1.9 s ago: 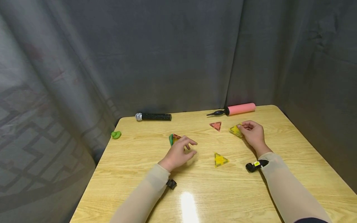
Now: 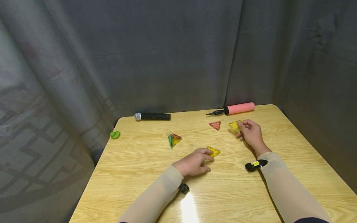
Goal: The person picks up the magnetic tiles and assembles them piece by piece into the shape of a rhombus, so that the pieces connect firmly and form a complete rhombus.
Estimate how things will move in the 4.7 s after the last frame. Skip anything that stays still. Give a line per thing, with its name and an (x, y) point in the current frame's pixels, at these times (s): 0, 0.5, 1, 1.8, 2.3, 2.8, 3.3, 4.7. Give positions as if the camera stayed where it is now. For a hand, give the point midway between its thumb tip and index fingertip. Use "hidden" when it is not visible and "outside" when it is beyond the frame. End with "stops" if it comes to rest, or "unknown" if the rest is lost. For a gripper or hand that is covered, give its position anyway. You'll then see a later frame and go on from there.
yellow triangular magnetic tile: (235, 126) (230, 125) (222, 126) (212, 133) (209, 135) (207, 137) (207, 138) (205, 139)
yellow triangular magnetic tile: (214, 152) (210, 148) (208, 147) stops
left hand: (216, 166) (212, 162) (210, 159) (207, 157) stops
right hand: (242, 124) (236, 126) (229, 129) (219, 135) (216, 137) (214, 139) (214, 140) (213, 142)

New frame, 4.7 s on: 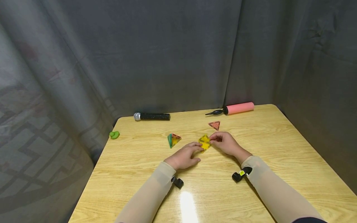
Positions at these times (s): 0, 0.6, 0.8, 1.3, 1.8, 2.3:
right hand: (212, 142) (211, 142) (212, 141) (215, 137) (221, 129) (224, 124)

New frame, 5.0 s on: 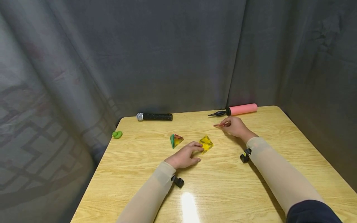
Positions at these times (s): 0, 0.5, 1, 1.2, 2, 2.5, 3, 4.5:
red triangular magnetic tile: (220, 126) (223, 124) (224, 125) (224, 126) (222, 129) (220, 130) (217, 132) (211, 145)
right hand: (224, 127) (227, 125) (229, 125) (229, 125) (228, 129) (226, 129) (224, 131) (214, 144)

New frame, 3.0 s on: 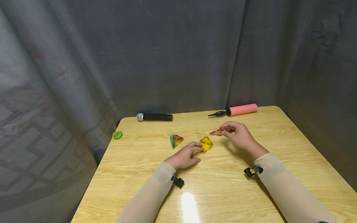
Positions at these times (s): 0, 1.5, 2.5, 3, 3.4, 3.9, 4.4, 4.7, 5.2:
red triangular magnetic tile: (217, 133) (211, 146) (208, 147) stops
right hand: (224, 131) (214, 144) (212, 146) stops

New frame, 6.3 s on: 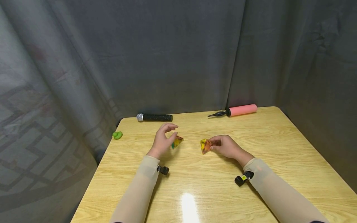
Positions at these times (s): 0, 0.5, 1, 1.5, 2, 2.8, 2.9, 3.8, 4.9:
green, red and yellow magnetic tile pyramid: (177, 141) (177, 141) (177, 141) (176, 141) (177, 143) (183, 148) (184, 148) (190, 149) (194, 150)
left hand: (179, 131) (177, 132) (176, 133) (177, 139) (179, 144) (185, 148) (186, 149) (191, 150) (195, 151)

